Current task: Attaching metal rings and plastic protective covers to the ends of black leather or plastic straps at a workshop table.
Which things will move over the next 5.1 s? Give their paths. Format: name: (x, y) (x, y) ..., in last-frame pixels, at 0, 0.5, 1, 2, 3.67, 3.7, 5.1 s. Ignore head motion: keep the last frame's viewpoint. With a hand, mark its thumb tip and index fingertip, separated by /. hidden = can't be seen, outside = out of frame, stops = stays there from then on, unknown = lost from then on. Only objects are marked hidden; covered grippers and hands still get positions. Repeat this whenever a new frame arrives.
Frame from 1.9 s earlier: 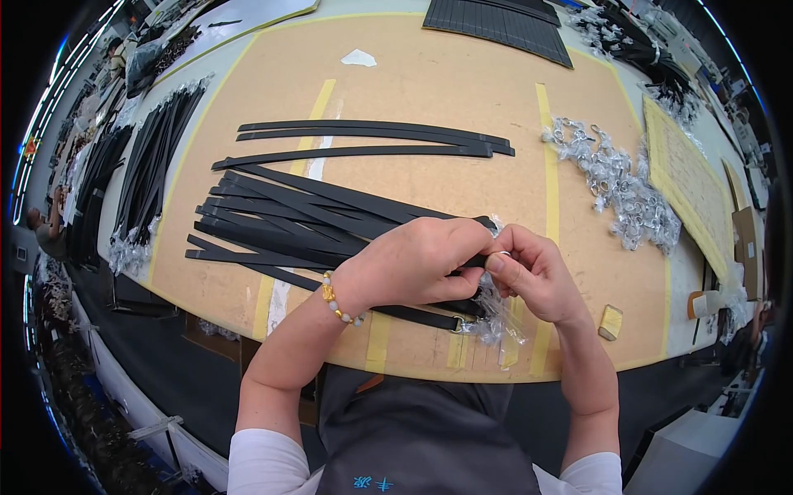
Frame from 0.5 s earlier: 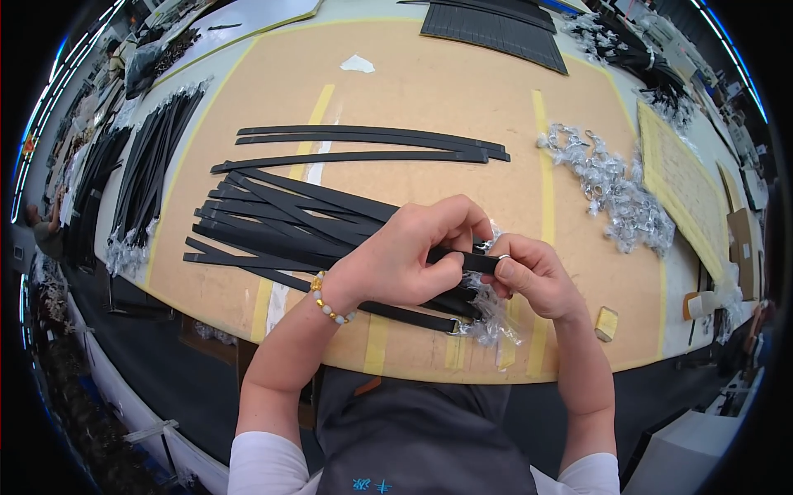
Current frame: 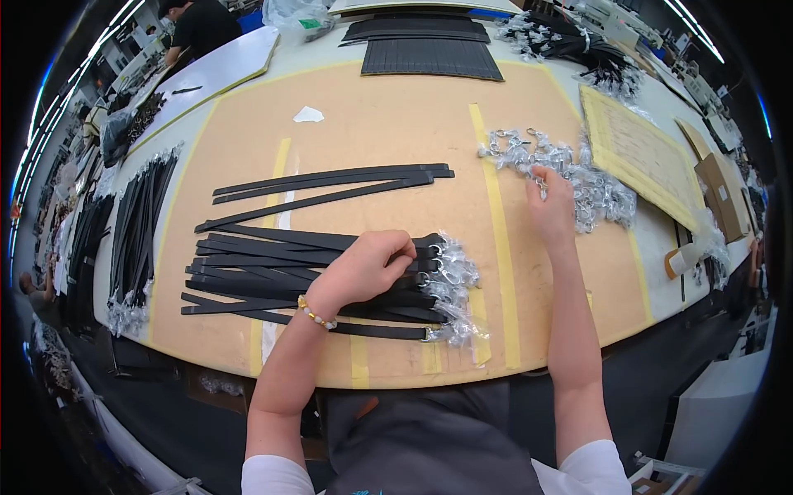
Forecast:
black strap: (312, 202) (305, 204) (315, 217) (326, 244) stops
metal clasp with plastic cover: (539, 183) (480, 212) (466, 245) (462, 232) (452, 267) (452, 267) (459, 268)
left hand: (409, 260)/(409, 256) (394, 189)/(393, 181) (406, 219)/(402, 214) (426, 247)/(427, 230) (433, 274)/(431, 254) (433, 273)/(431, 254) (420, 278)/(445, 255)
right hand: (530, 181)/(531, 176) (500, 206)/(496, 196) (476, 240)/(464, 235) (475, 226)/(469, 227) (444, 264)/(452, 266) (445, 265)/(453, 266) (437, 269)/(441, 268)

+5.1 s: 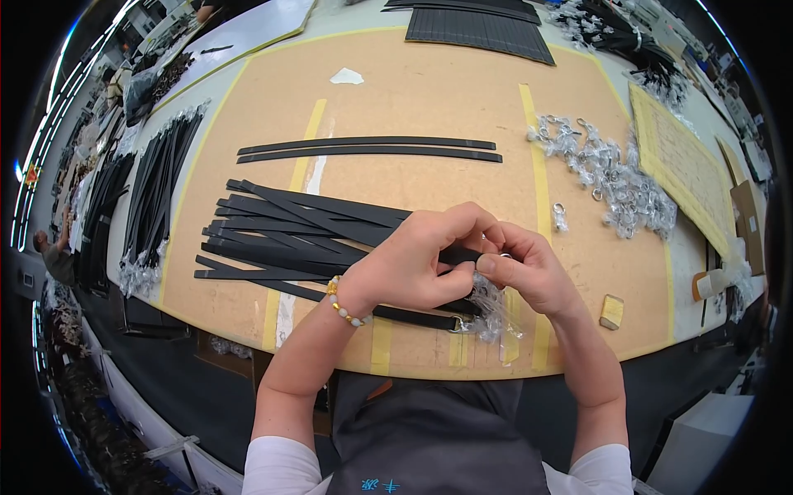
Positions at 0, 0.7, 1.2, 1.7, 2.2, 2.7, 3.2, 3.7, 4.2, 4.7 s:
black strap: (362, 222) (365, 224) (352, 207) (348, 208) hidden hidden hidden hidden hidden hidden
black strap: (369, 150) (369, 150) (369, 150) (374, 151) (384, 182) (381, 219) (379, 221) (374, 222) (368, 227) (366, 215)
metal clasp with plastic cover: (502, 259) (505, 257) (489, 224) hidden hidden hidden hidden hidden hidden hidden
metal clasp with plastic cover: (560, 217) (560, 217) (553, 209) (537, 198) (535, 192) (524, 211) (517, 220) (498, 232) (499, 250) (496, 248)
left hand: (462, 266)/(493, 244) (462, 263)/(488, 238) (444, 225)/(450, 211) (466, 167)/(463, 157) (479, 187)/(477, 179) (478, 219)/(478, 202) (478, 230)/(480, 212) (481, 239)/(484, 221) (480, 254)/(493, 241) (480, 256)/(479, 231)
right hand: (482, 258)/(485, 257) (478, 261)/(470, 259) (549, 210)/(563, 207) (535, 194)/(534, 194) (541, 184)/(532, 183) (532, 203)/(524, 199) (525, 211)/(515, 207) (524, 230)/(514, 216) (497, 250)/(491, 241) (493, 240)/(495, 246)

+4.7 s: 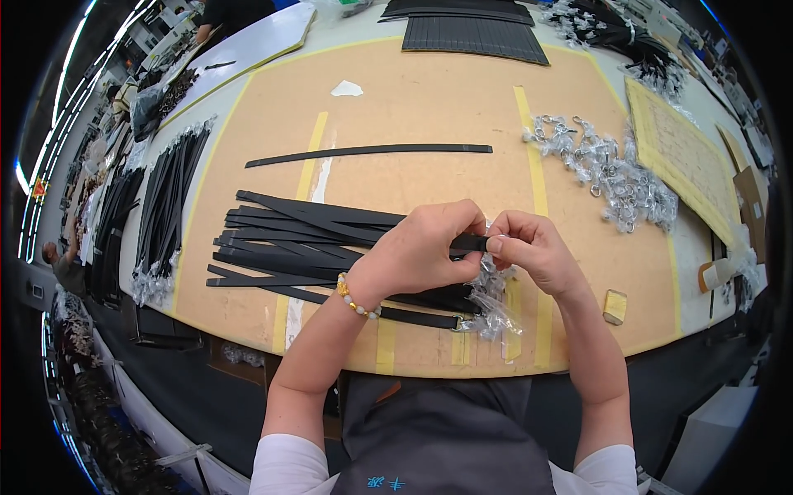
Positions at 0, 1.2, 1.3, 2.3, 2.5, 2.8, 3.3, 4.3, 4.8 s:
metal clasp with plastic cover: (492, 247) (495, 248) (495, 248) (482, 260) (483, 251) (511, 249) (490, 215) (495, 202) (482, 218)
left hand: (477, 256)/(474, 232) (478, 258)/(481, 238) (478, 258)/(481, 238) (468, 259)/(489, 237) (464, 257)/(483, 239) (464, 239)/(470, 227) (442, 207)/(446, 201) (459, 209)/(459, 195) (465, 217)/(460, 206)
right hand: (489, 240)/(491, 245) (485, 245)/(493, 249) (485, 246)/(493, 249) (482, 249)/(470, 251) (480, 251)/(485, 264) (477, 249)/(496, 238) (602, 198)/(617, 187) (486, 212)/(487, 193) (492, 216)/(496, 252)

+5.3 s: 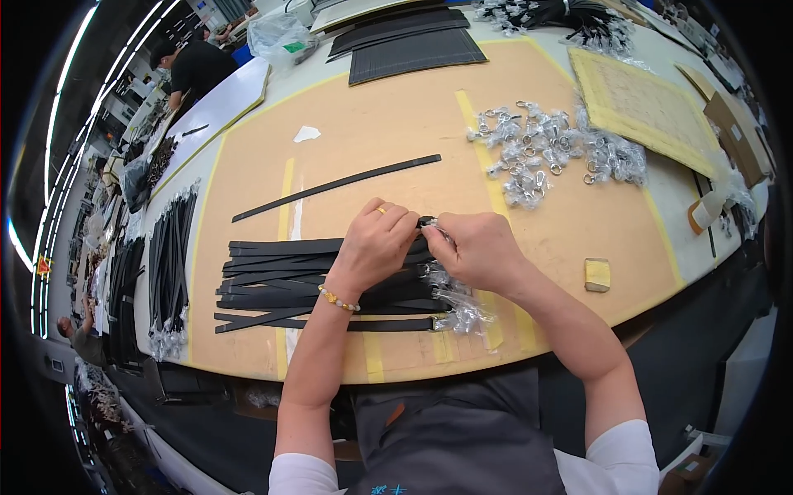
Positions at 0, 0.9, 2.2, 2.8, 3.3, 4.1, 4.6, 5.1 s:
black strap: (336, 183) (336, 183) (333, 202) (344, 219) (331, 224) (341, 239) (343, 244) (349, 247)
metal clasp with plastic cover: (435, 226) (429, 203) (444, 208) hidden hidden hidden hidden hidden
metal clasp with plastic cover: hidden hidden (504, 189) (511, 193) (514, 183) (464, 188) (462, 199) (464, 206)
left hand: (417, 231)/(414, 223) (398, 219)/(401, 201) (419, 180)/(413, 176) (430, 219)/(429, 209) (429, 227)/(427, 210) (421, 219)/(420, 203) (422, 225)/(421, 207) (428, 230)/(428, 212)
right hand: (430, 231)/(454, 244) (446, 215)/(450, 205) (512, 197)/(503, 178) (503, 204)/(509, 194) (504, 190)/(513, 180) (478, 185)/(478, 179) (468, 213)/(479, 195) (466, 219)/(482, 191)

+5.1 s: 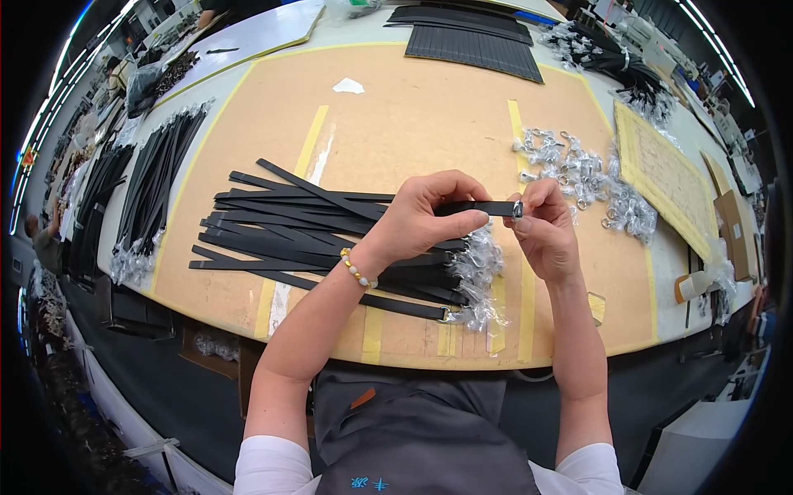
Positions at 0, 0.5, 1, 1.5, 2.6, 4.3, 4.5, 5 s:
black strap: (378, 213) (382, 212) (382, 212) (368, 218) (366, 219) (363, 216) (366, 217) (358, 217)
metal clasp with plastic cover: (518, 210) (494, 216) (498, 235) (492, 239) (489, 241) (479, 243) (474, 253) (486, 241)
left hand: (479, 222)/(483, 204) (481, 224)/(481, 207) (481, 240)/(486, 227) (476, 245)/(477, 224) (472, 247)/(477, 228) (465, 245)/(479, 231) (455, 241)/(482, 224) (446, 230)/(471, 214)
right hand: (517, 223)/(538, 202) (513, 220)/(516, 204) (518, 237)/(506, 219) (490, 237)/(490, 239) (488, 236)/(491, 241) (480, 233)/(478, 248) (480, 239)/(487, 258) (483, 234)/(474, 250)

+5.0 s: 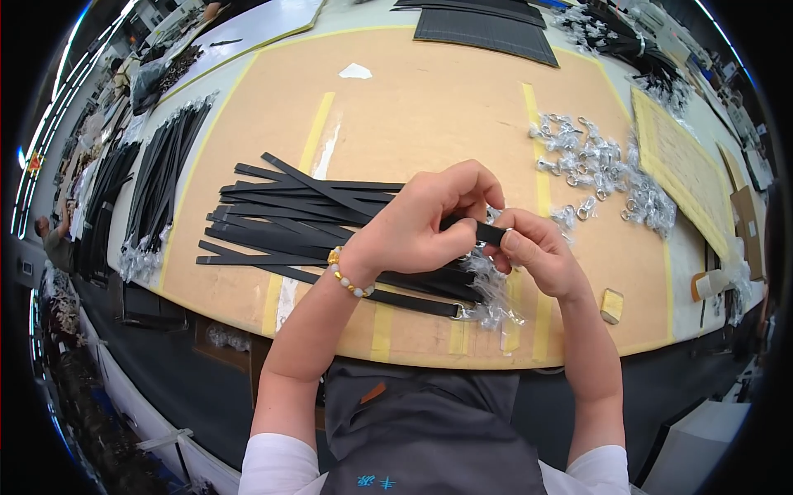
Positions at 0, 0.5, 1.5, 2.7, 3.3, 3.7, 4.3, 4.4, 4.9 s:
black strap: (369, 212) (372, 184) hidden hidden hidden hidden hidden hidden hidden
metal clasp with plastic cover: (507, 238) (513, 223) hidden hidden hidden hidden hidden hidden hidden
bundle of black straps with clasps: (342, 230) (342, 230) (311, 237) (266, 357) (215, 330) (147, 175) (128, 388) (124, 409) (251, 291)
left hand: (464, 226)/(491, 208) (373, 174)/(359, 173) (255, 232)/(245, 210) (236, 347)/(222, 311) (215, 321)/(209, 266) (191, 287)/(179, 235) unknown
right hand: (503, 231)/(493, 247) (508, 219)/(516, 237) (275, 242)/(284, 186) (259, 371)/(254, 347) (234, 349)/(230, 341) (118, 116)/(137, 111) (101, 362)/(119, 326) (99, 376)/(115, 339) (232, 271)/(221, 258)

